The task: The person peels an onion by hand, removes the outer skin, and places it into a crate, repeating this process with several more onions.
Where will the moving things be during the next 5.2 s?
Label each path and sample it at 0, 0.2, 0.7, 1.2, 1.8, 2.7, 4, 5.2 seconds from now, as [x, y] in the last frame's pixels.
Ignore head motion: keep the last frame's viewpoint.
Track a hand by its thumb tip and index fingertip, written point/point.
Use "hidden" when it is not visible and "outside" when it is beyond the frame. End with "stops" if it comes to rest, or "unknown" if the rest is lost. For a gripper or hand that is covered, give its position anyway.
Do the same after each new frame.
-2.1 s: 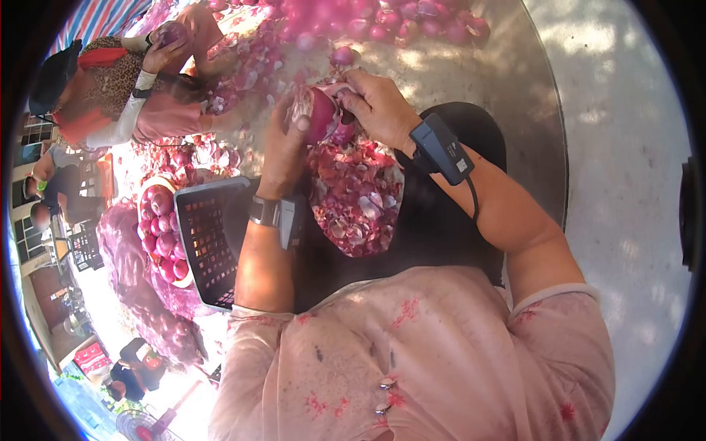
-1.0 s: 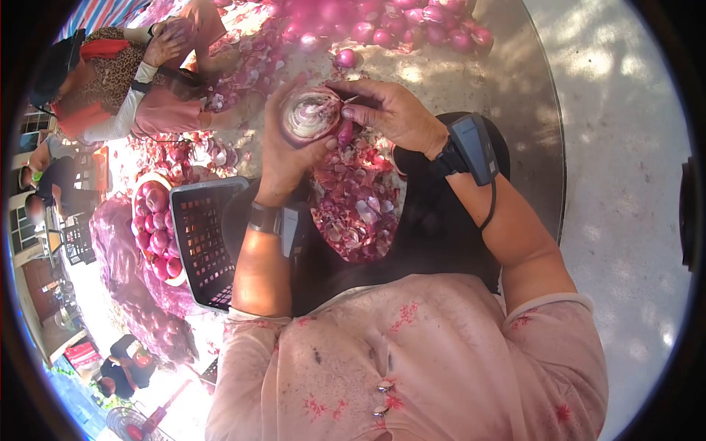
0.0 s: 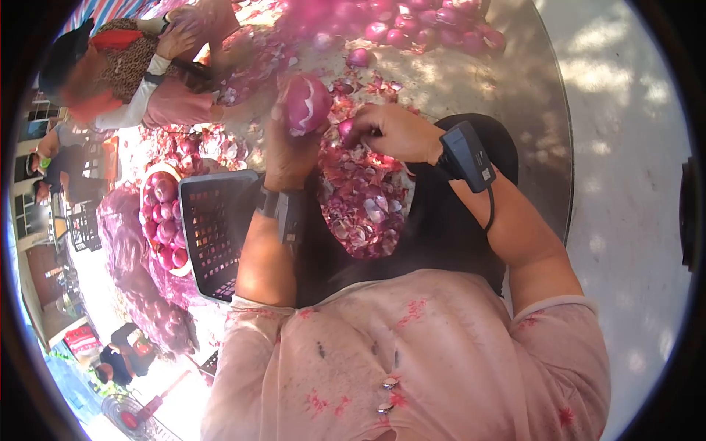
red onion with white streaks: [306, 105] [292, 114] [197, 243] [244, 285] [248, 284] hidden hidden hidden
red onion with broad white end: hidden hidden hidden hidden hidden hidden [340, 44] [314, 94]
left hand: [274, 108]/[295, 83] [248, 116]/[284, 91] [177, 257]/[189, 230] [223, 279]/[243, 250] [221, 287]/[238, 265] [251, 255]/[249, 250] [296, 79]/[304, 79] [324, 105]/[312, 82]
right hand: [362, 142]/[354, 138] [368, 161]/[365, 155] [375, 161]/[374, 152] [269, 308]/[245, 294] [289, 334]/[286, 330] [462, 51]/[460, 52] [341, 32]/[334, 37] [319, 85]/[323, 83]

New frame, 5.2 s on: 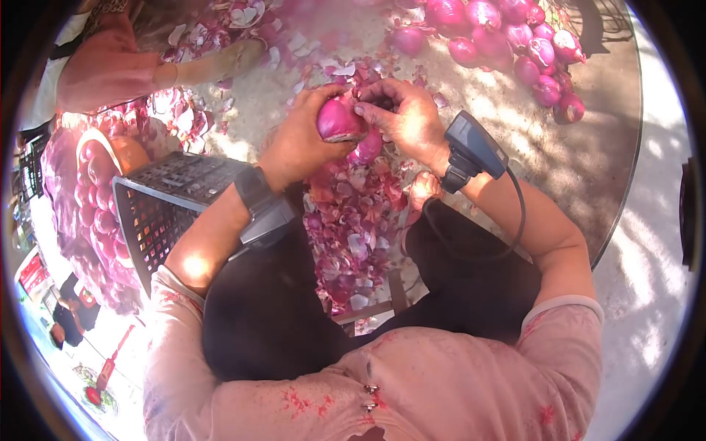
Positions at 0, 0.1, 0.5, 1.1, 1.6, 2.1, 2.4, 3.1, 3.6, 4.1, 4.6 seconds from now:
red onion with broad white end: [340, 119] [342, 118] [339, 112] [333, 110] [343, 141] [344, 155] [345, 147] [344, 165] [346, 145] [341, 126] [342, 132]
left hand: [351, 145]/[339, 89] [353, 142]/[342, 87] [347, 135]/[336, 85] [345, 134]/[326, 84] [351, 156]/[352, 111] [352, 167]/[359, 133] [353, 162]/[357, 122] [352, 176]/[357, 153] [353, 157]/[351, 120] [350, 150]/[352, 99] [344, 156]/[351, 107]
right hand: [356, 111]/[363, 103] [358, 108]/[366, 102] [357, 117]/[361, 113] [380, 132]/[378, 115] [370, 143]/[359, 115] [369, 147]/[367, 132] [372, 140]/[371, 125] [360, 155]/[358, 142] [362, 116]/[357, 104] [399, 89]/[391, 69] [373, 121]/[371, 106]

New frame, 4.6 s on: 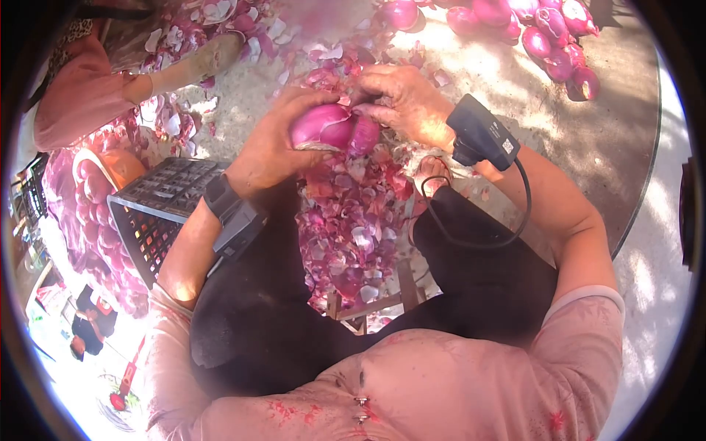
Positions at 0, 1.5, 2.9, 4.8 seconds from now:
red onion with broad white end: [323, 129] [177, 239] hidden hidden
round purple-red onion: [363, 133] [351, 130] [131, 207] hidden
smooth pink-red onion: [398, 14] [398, 14] hidden [338, 106]
left hand: [329, 157]/[332, 99] [186, 240]/[176, 229] [146, 220]/[132, 210] [345, 73]/[359, 69]
right hand: [359, 113]/[355, 96] [365, 148]/[346, 107] [382, 35]/[379, 10] outside

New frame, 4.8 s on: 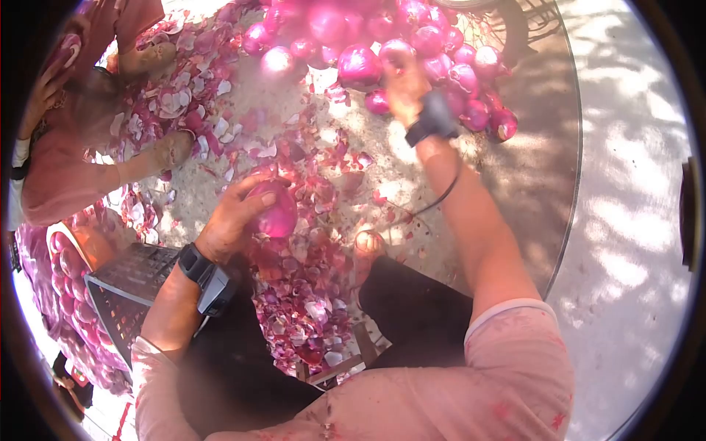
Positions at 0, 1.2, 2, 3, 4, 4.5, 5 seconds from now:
smooth pink-red onion: [272, 209] [262, 248] [161, 359] hidden hidden hidden hidden
glossy red onion: [397, 55] [207, 236] [144, 354] hidden hidden hidden hidden
large red onion: [359, 66] hidden hidden [352, 65] [281, 128] [217, 198] [206, 195]
left hand: [271, 194]/[283, 183] [183, 221]/[223, 207] [126, 348]/[133, 339] [139, 319]/[130, 311] [205, 213]/[202, 172] [216, 213]/[198, 172] [218, 214]/[177, 164]
right hand: [376, 79]/[378, 72] [218, 253]/[193, 194] [380, 95]/[376, 88] [352, 83]/[362, 49] [288, 115]/[280, 100] [221, 178]/[217, 168] [208, 180]/[206, 162]

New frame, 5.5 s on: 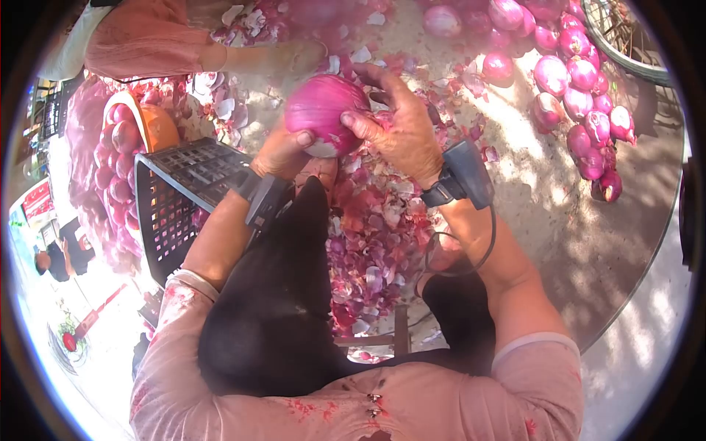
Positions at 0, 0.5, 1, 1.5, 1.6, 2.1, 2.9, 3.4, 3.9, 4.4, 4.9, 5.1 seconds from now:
large red onion: [328, 115] [312, 111] [308, 118] [301, 109] [293, 106] [311, 125] [310, 105] [317, 109] [201, 157] [187, 226] hidden hidden
small bright red onion: [498, 67] [498, 67] [498, 67] [498, 67] [498, 67] [498, 67] [498, 67] [498, 67] [498, 67] [498, 64] [488, 81] [446, 99]
left hand: [311, 134]/[338, 98] [315, 146]/[292, 80] [287, 133]/[310, 101] [262, 105]/[312, 94] [256, 96]/[302, 87] [259, 96]/[317, 97] [328, 143]/[279, 71] [299, 124]/[318, 84] [167, 160]/[190, 140] [187, 220]/[180, 221] [130, 209]/[127, 199] [199, 166]/[208, 89]
right hand: [348, 114]/[355, 76] [360, 115]/[365, 110] [357, 98]/[349, 106] [341, 113]/[342, 117] [308, 168]/[314, 158] [325, 122]/[329, 96] [367, 112]/[362, 108] [385, 166]/[385, 170] [461, 125]/[458, 106] [493, 72]/[495, 50] [505, 81]/[486, 71] [496, 100]/[426, 81]

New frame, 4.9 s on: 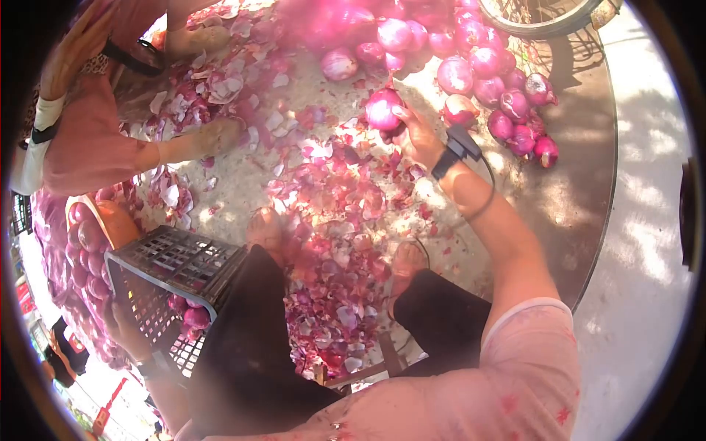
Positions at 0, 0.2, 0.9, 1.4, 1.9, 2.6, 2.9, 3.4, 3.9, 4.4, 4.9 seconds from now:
small bright red onion: [385, 110] [333, 154] [267, 197] [178, 244] [192, 336] hidden hidden hidden hidden hidden hidden
red onion with dry flaky skin: [459, 110] [459, 110] [457, 109] [373, 171] [214, 437] outside outside outside outside outside outside
left hand: [113, 305]/[108, 296] [158, 267]/[149, 201] [266, 196]/[265, 170] [149, 230]/[171, 211] [179, 340]/[164, 323] outside outside outside outside [385, 435]/[334, 436] outside
right hand: [398, 106]/[383, 101] [372, 140]/[316, 141] [448, 123]/[467, 97] [390, 193]/[362, 139] [249, 423]/[169, 417] outside outside outside/[344, 432] outside outside [455, 417]/[467, 396]

